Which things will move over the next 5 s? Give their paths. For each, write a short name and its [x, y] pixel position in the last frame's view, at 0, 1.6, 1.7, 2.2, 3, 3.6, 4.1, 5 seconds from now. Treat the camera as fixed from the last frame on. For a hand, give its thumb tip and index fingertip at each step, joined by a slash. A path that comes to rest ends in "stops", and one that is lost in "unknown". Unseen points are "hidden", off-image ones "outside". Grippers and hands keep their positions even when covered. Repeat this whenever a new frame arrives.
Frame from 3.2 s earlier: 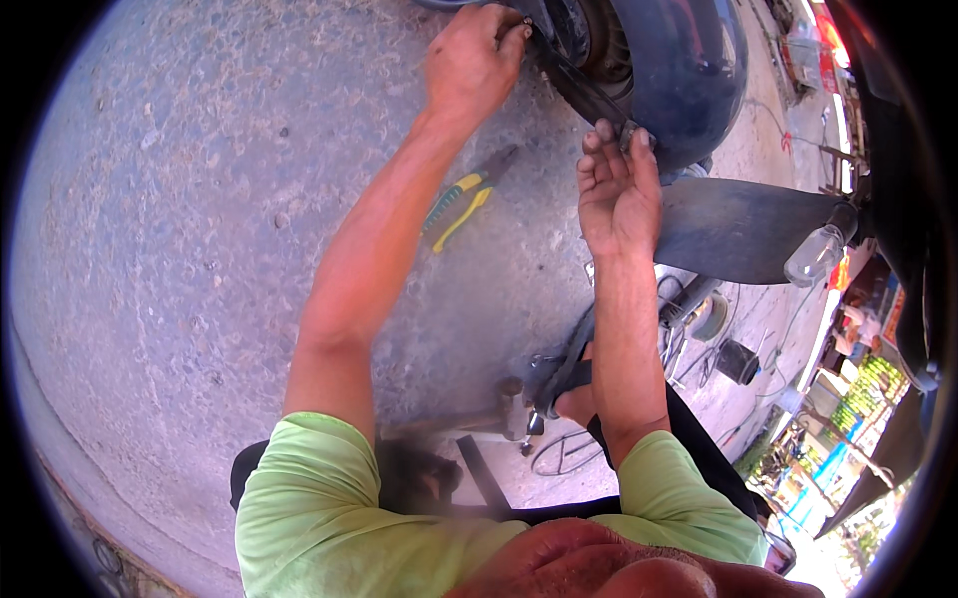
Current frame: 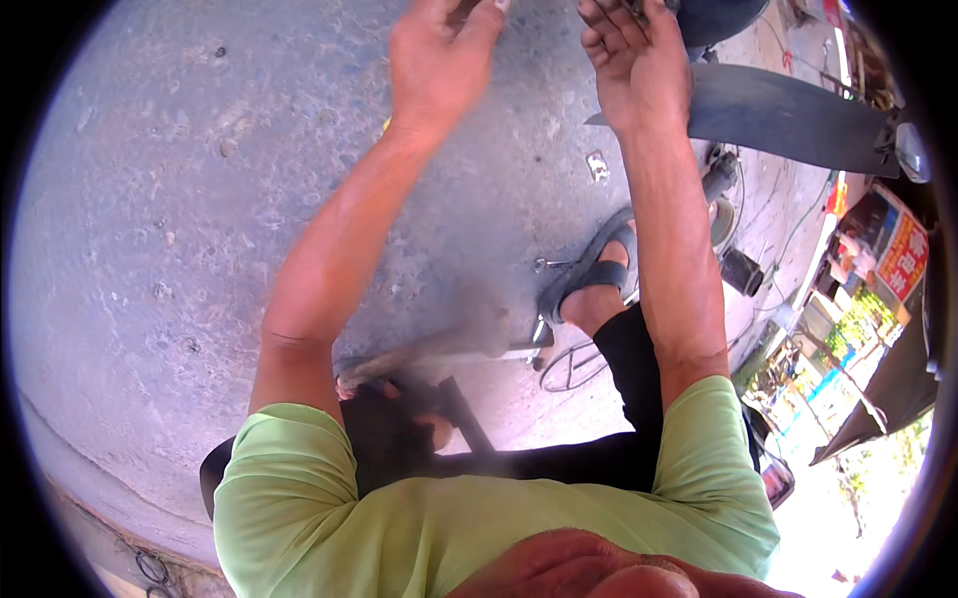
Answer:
silver T-handle socket wrench: hidden [668, 296] [668, 296] [668, 296] [636, 234] [251, 137] [344, 17] outside
black metal fender bracket: [635, 10] outside outside outside outside outside outside outside
left hand: [496, 2]/outside outside outside outside [467, 127]/[461, 135] [223, 129]/[252, 109] [261, 90]/[282, 85] [260, 65]/[295, 55]
right hand: outside [633, 440]/[633, 431] [641, 389]/[640, 379] [633, 265]/[632, 270] [662, 252]/[652, 232] outside outside outside

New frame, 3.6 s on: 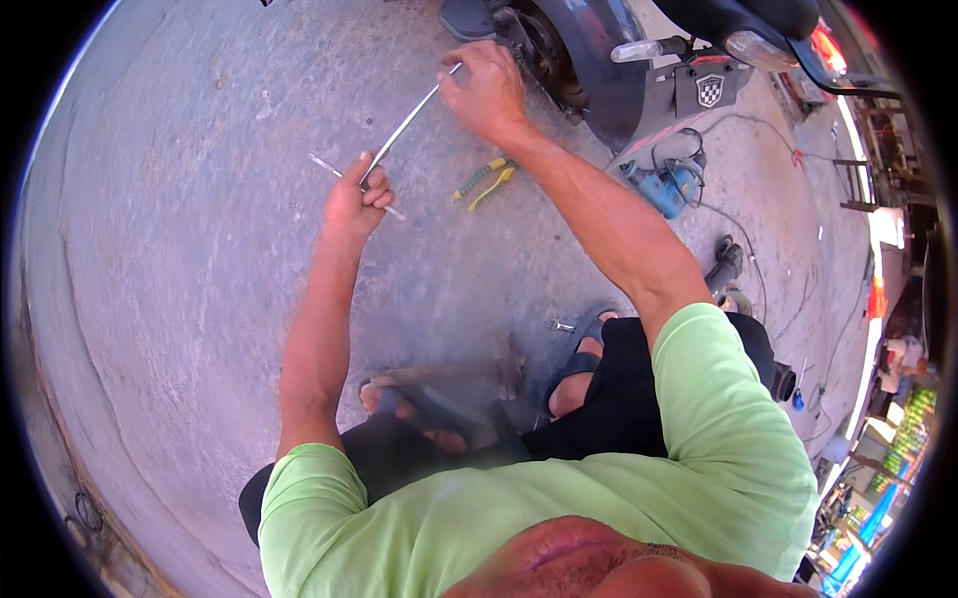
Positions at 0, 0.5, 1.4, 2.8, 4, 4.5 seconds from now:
silver T-handle socket wrench: [401, 129] [443, 108] [448, 97] [440, 74] [434, 68] [433, 67]
left hand: [370, 152]/[387, 150] [394, 143]/[405, 145] [397, 130]/[415, 133] [360, 128]/[371, 105] [360, 121]/[346, 88] [354, 115]/[357, 97]
right hand: [449, 75]/[457, 62] [493, 67]/[493, 72] [502, 60]/[501, 68] [558, 79]/[553, 86] stops

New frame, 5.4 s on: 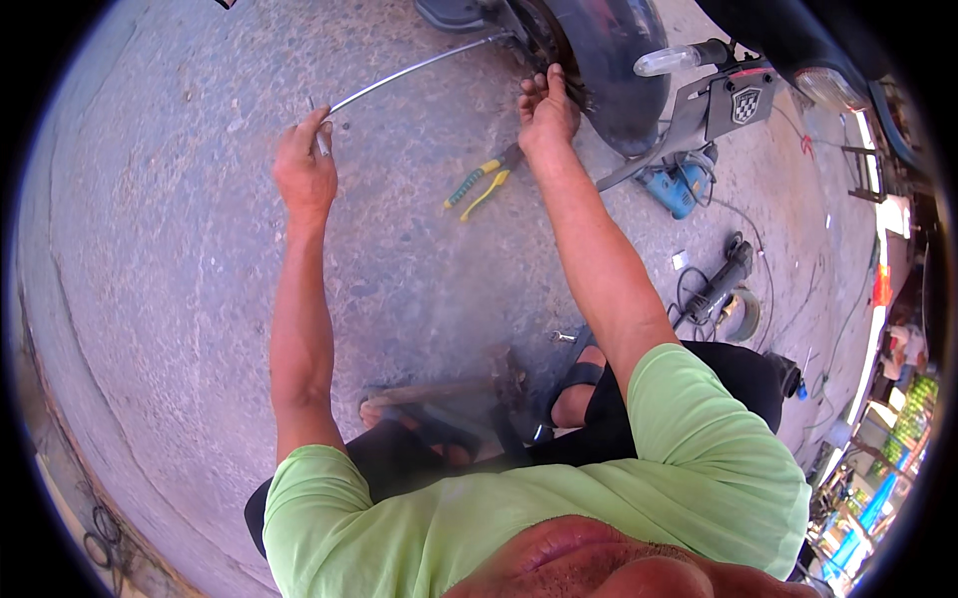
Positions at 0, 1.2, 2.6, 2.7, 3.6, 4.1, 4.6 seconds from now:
silver T-handle socket wrench: [401, 73] [404, 83] [407, 78] [407, 81] [373, 134] [388, 134] [378, 141]
black metal fender bracket: [557, 76] [553, 75] [557, 74] [557, 74] [533, 99] [537, 111] [521, 115]
left hand: [324, 129]/[323, 109] [327, 144]/[329, 124] [335, 141]/[320, 115] [334, 137]/[322, 114] [294, 182]/[305, 177] [304, 172]/[318, 168] [297, 176]/[310, 173]
right hand: [555, 66]/[548, 76] [541, 60]/[537, 65] [543, 60]/[537, 65] [543, 59]/[537, 65] [534, 87]/[526, 88] [495, 93]/[497, 94] [483, 101]/[486, 101]

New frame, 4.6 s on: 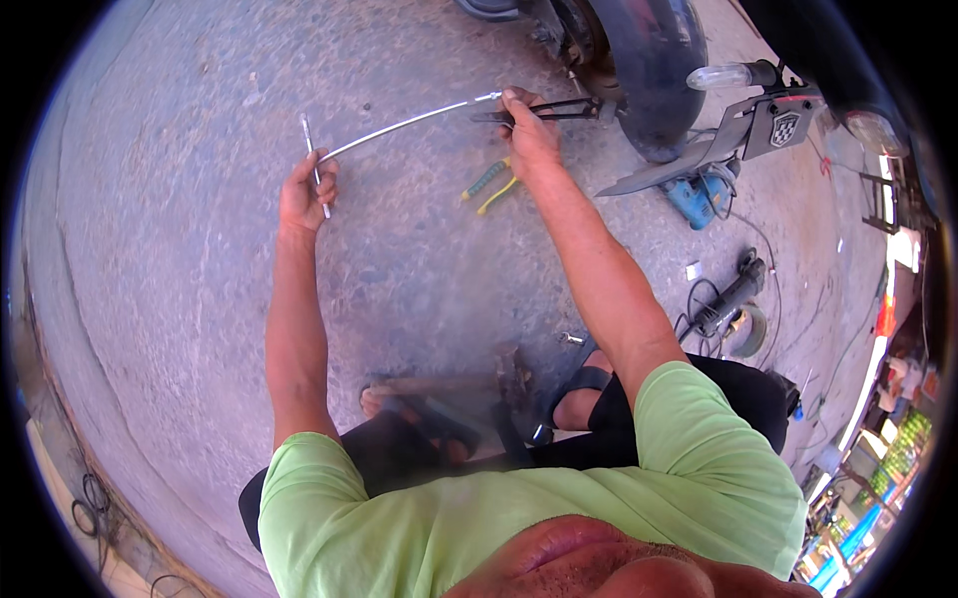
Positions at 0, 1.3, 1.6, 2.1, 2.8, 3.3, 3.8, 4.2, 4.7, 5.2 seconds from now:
silver T-handle socket wrench: [398, 124] [382, 158] stops
black metal fender bracket: [548, 111] [527, 114] [531, 119] [531, 125] [541, 122] [555, 106] [583, 91] [593, 88] stops
left hand: [311, 154]/[325, 152] [446, 103]/[450, 103] [451, 105]/[453, 101] [462, 106]/[463, 105] [467, 105]/[469, 105] [480, 67]/[484, 71] [534, 41]/[529, 38] [543, 32]/[538, 27] stops
right hand: [511, 93]/[513, 92] [498, 89]/[490, 97] [513, 95]/[496, 100] [520, 105]/[504, 107] [526, 101]/[504, 103] [530, 77]/[523, 86] [568, 57]/[557, 62] [580, 48]/[560, 58] stops

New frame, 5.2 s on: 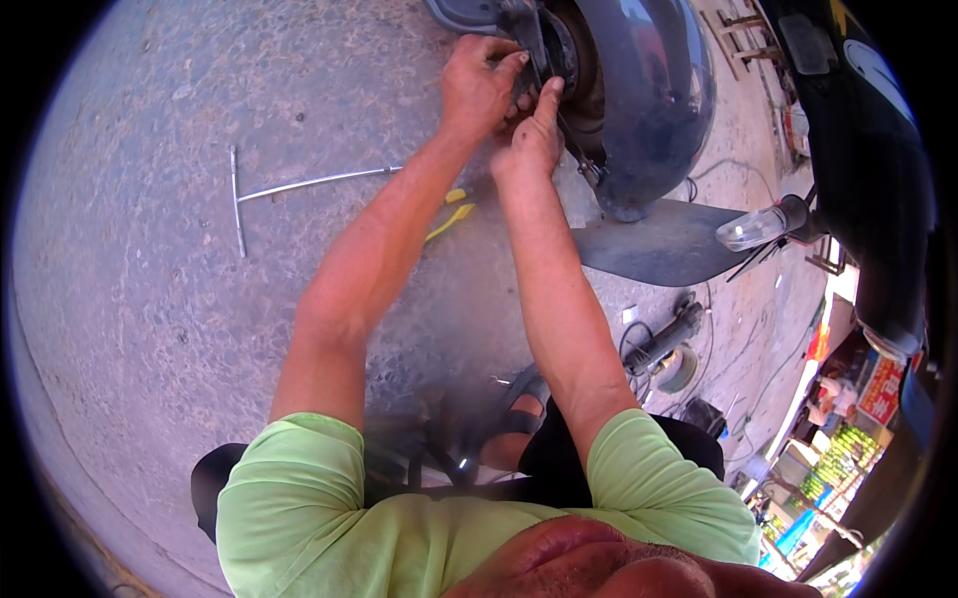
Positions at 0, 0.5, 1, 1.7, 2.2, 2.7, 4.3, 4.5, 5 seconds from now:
right hand: [558, 80]/[531, 94] [558, 83]/[530, 86] [555, 82]/[531, 89] [559, 82]/[534, 93] [557, 82]/[534, 94] [557, 82]/[534, 95] [557, 80]/[527, 74] [558, 82]/[527, 74] [562, 83]/[532, 87]

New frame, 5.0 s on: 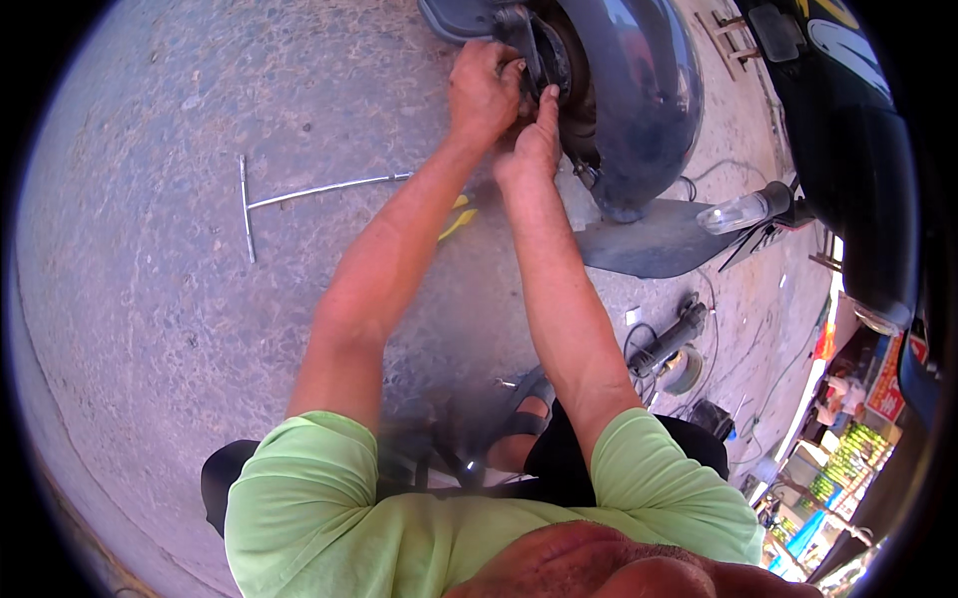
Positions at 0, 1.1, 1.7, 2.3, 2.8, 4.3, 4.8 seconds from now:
silver T-handle socket wrench: [325, 188] [325, 188] [325, 188] [305, 181] [345, 185] [391, 102] [391, 105]
left hand: [518, 64]/[513, 58] [496, 74]/[492, 58] [247, 200]/[235, 176] [230, 204]/[221, 189] [276, 182]/[288, 190] [302, 114]/[321, 122] [333, 130]/[347, 121]
right hand: [558, 90]/[529, 94] [556, 87]/[533, 103] [552, 98]/[540, 107] [551, 95]/[539, 104] [552, 96]/[540, 104] [591, 140]/[581, 137] [594, 131]/[586, 132]

